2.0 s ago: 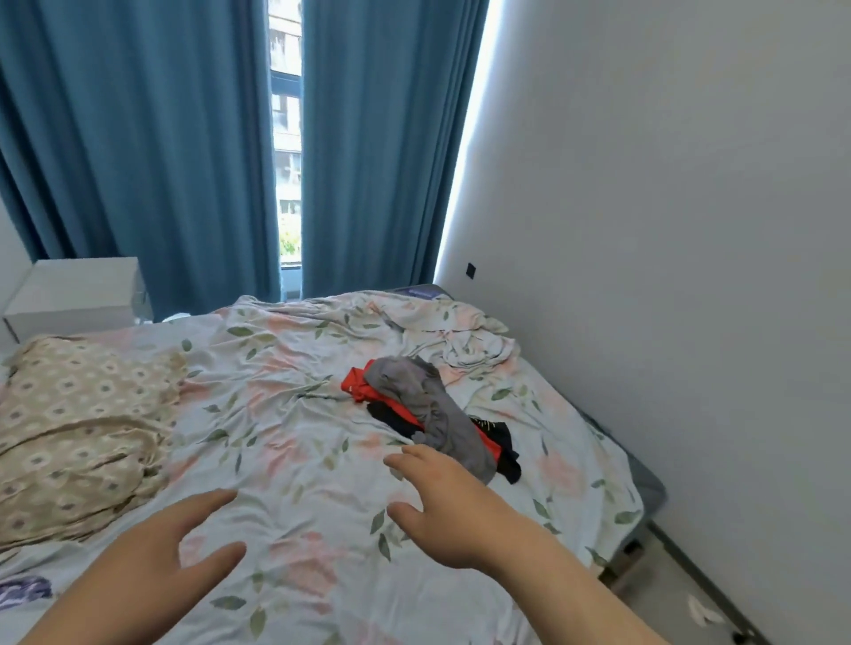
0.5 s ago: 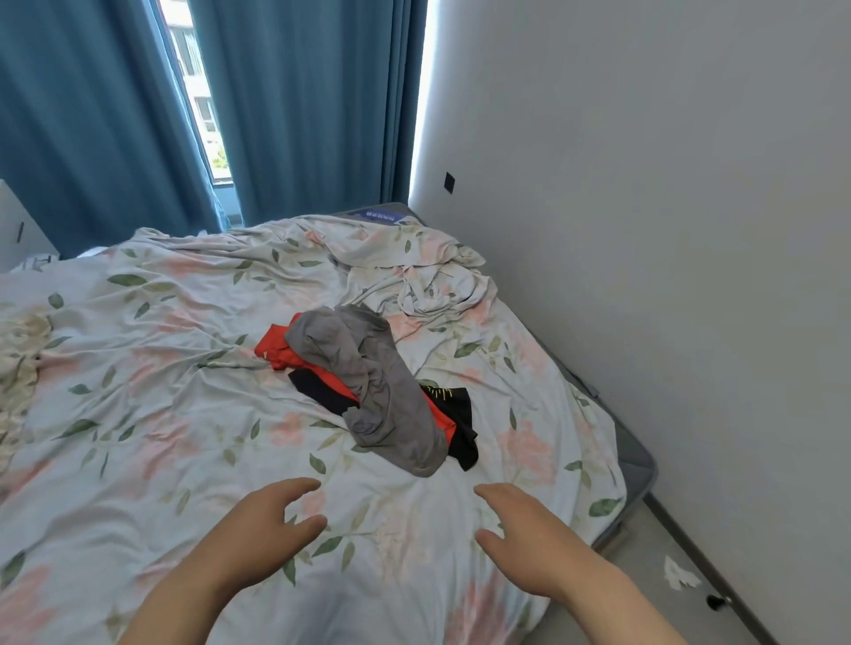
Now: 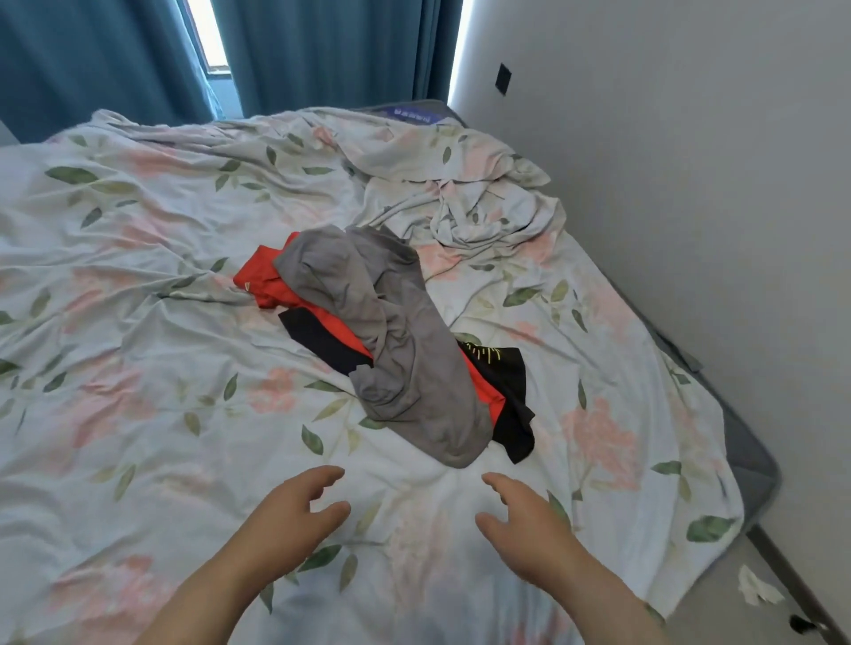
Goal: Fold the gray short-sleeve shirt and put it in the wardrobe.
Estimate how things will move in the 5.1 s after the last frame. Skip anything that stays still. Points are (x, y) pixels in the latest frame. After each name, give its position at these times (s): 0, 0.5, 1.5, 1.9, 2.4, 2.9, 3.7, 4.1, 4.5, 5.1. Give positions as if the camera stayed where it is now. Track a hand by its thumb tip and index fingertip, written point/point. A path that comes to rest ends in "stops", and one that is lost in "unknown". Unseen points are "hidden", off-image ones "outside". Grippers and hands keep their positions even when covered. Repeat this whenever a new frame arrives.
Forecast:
gray short-sleeve printed T-shirt: (396, 336) (401, 344) (245, 293) hidden hidden hidden hidden hidden hidden hidden
left hand: (344, 502)/(345, 465) (368, 398)/(367, 369) unknown
right hand: (477, 506)/(483, 466) (434, 462)/(431, 425) unknown

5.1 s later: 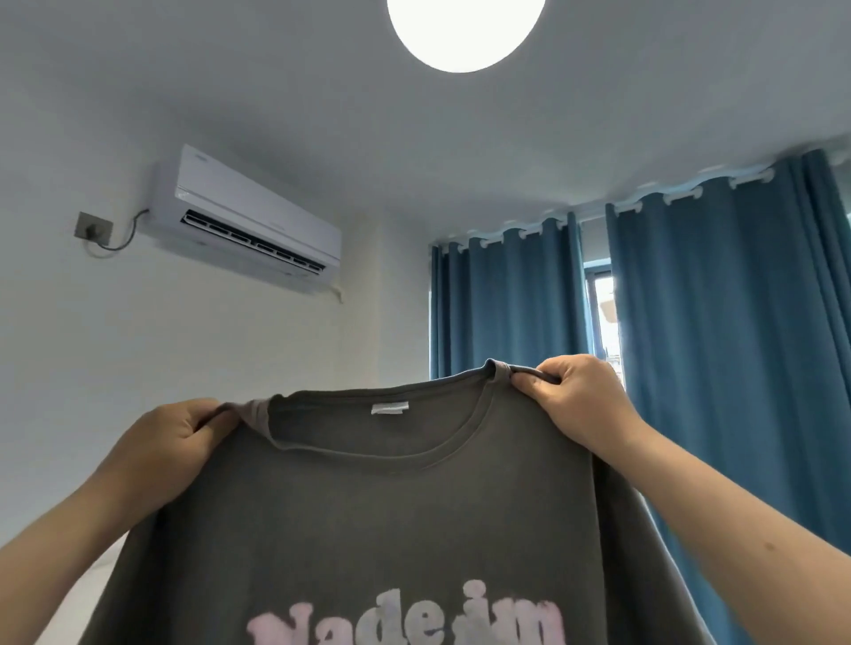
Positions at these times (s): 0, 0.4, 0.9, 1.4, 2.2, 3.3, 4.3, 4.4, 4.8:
gray short-sleeve printed T-shirt: (406, 572) outside outside outside outside outside outside outside outside
left hand: (236, 413)/(232, 440) (141, 494)/(127, 513) (46, 614)/(54, 616) outside outside outside outside outside outside
right hand: (512, 372)/(533, 400) (427, 460)/(451, 486) (327, 534)/(347, 554) (276, 560)/(295, 586) outside outside outside outside outside

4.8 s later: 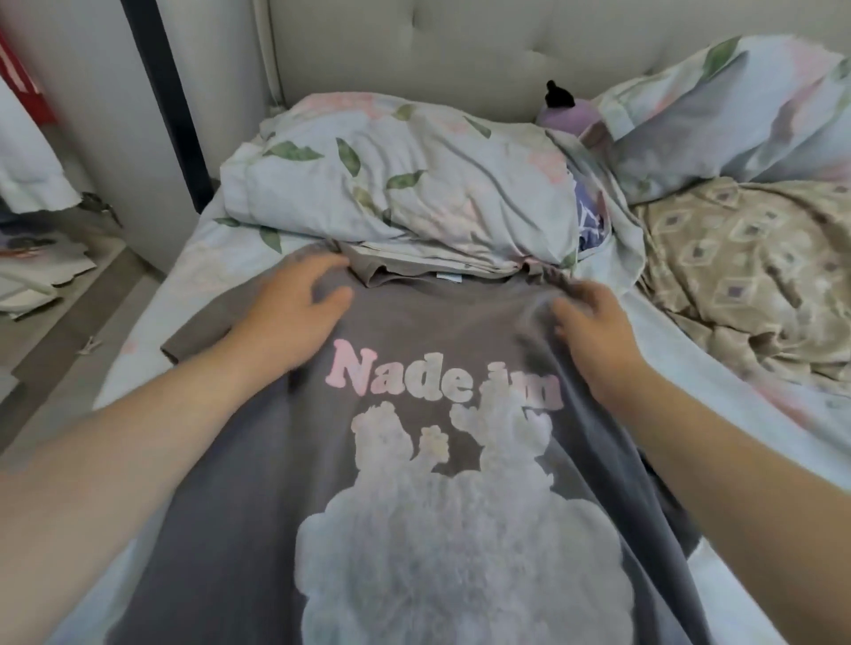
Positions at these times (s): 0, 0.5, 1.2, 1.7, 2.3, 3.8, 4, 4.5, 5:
gray short-sleeve printed T-shirt: (439, 492) (427, 498) (438, 522) (433, 547) (434, 562) (416, 504) (408, 470) (451, 471) (499, 453)
left hand: (344, 289)/(346, 256) outside outside outside outside (671, 588)/(625, 496) (651, 592)/(599, 508) (664, 411)/(662, 388) (711, 357)/(710, 356)
right hand: (554, 301)/(563, 286) outside outside outside outside (719, 482)/(714, 519) (679, 442)/(691, 476) (683, 484)/(707, 430) (711, 457)/(754, 400)

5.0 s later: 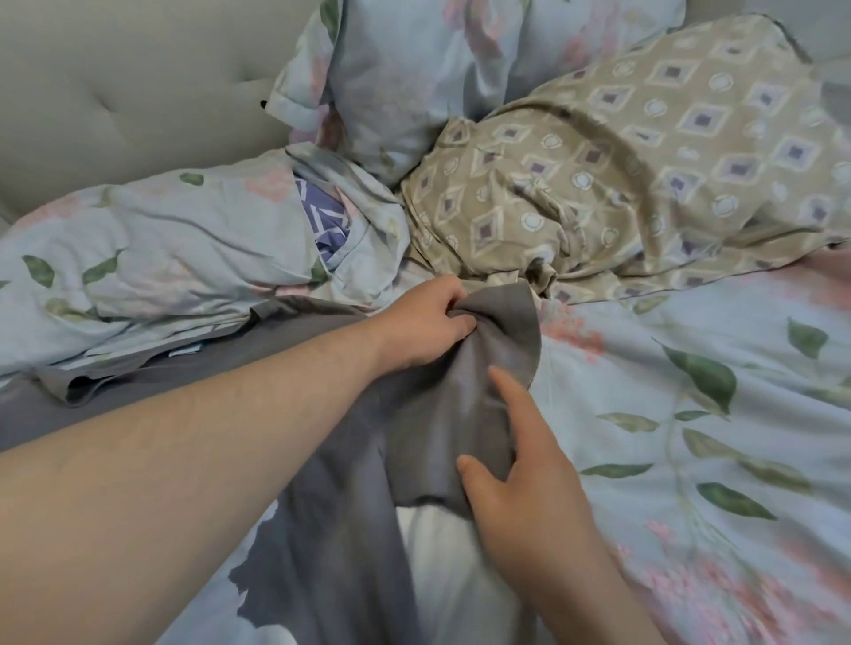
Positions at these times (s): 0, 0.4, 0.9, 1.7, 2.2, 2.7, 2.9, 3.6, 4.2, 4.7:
gray short-sleeve printed T-shirt: (286, 532) (322, 546) (237, 583) (237, 583) (248, 557) (214, 555) (178, 571) (227, 583) (210, 584) (180, 589)
left hand: (471, 316)/(467, 316) (497, 317)/(483, 307) (285, 632)/(232, 530) outside outside outside outside outside outside outside
right hand: (456, 452)/(478, 360) (586, 469)/(573, 396) (436, 470)/(535, 384) outside/(11, 508) outside outside outside outside (6, 533)/(21, 479) outside

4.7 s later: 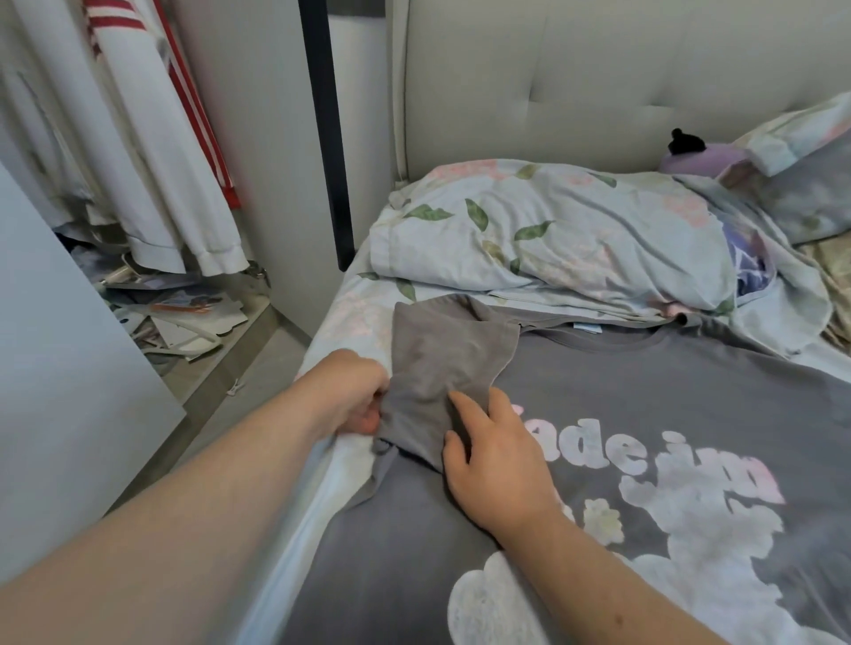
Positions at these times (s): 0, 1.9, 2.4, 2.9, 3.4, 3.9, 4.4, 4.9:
gray short-sleeve printed T-shirt: (598, 532) (707, 533) (732, 475) (710, 534) (619, 528) (576, 532) (589, 521) (579, 520)
left hand: (379, 389)/(380, 392) (689, 358)/(698, 356) outside outside (751, 355)/(780, 357) (713, 451)/(742, 442) (844, 400)/(822, 374) (798, 355)/(767, 344)
right hand: (451, 432)/(453, 391) outside outside outside outside outside outside outside

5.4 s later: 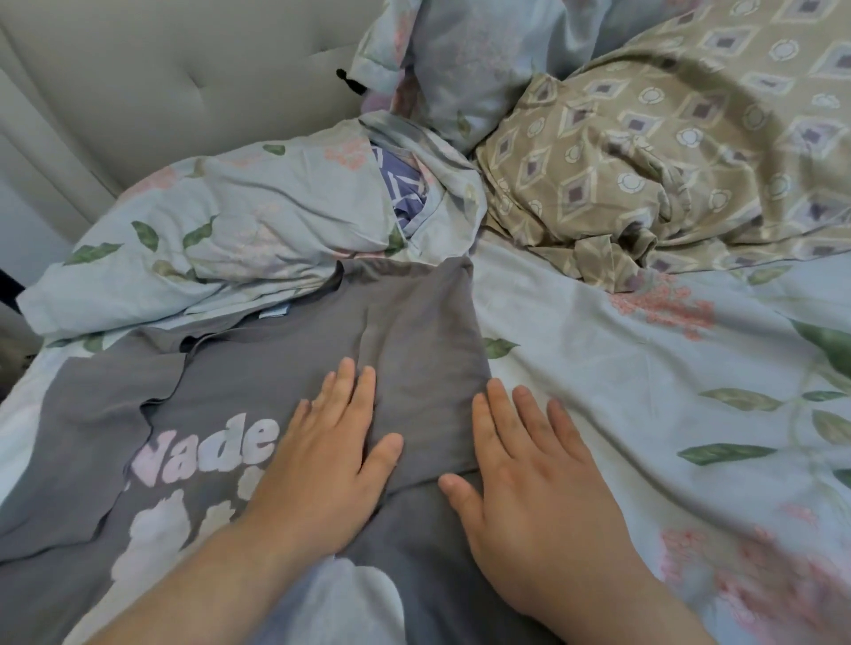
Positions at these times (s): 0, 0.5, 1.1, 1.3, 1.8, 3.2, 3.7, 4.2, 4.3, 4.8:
gray short-sleeve printed T-shirt: (246, 532) (246, 532) (246, 532) (246, 532) (267, 621) (97, 556) outside outside outside (307, 644)
left hand: (386, 426)/(365, 355) (404, 440)/(383, 380) outside outside outside unknown
right hand: (456, 474)/(493, 430) (442, 463)/(475, 386) outside outside unknown

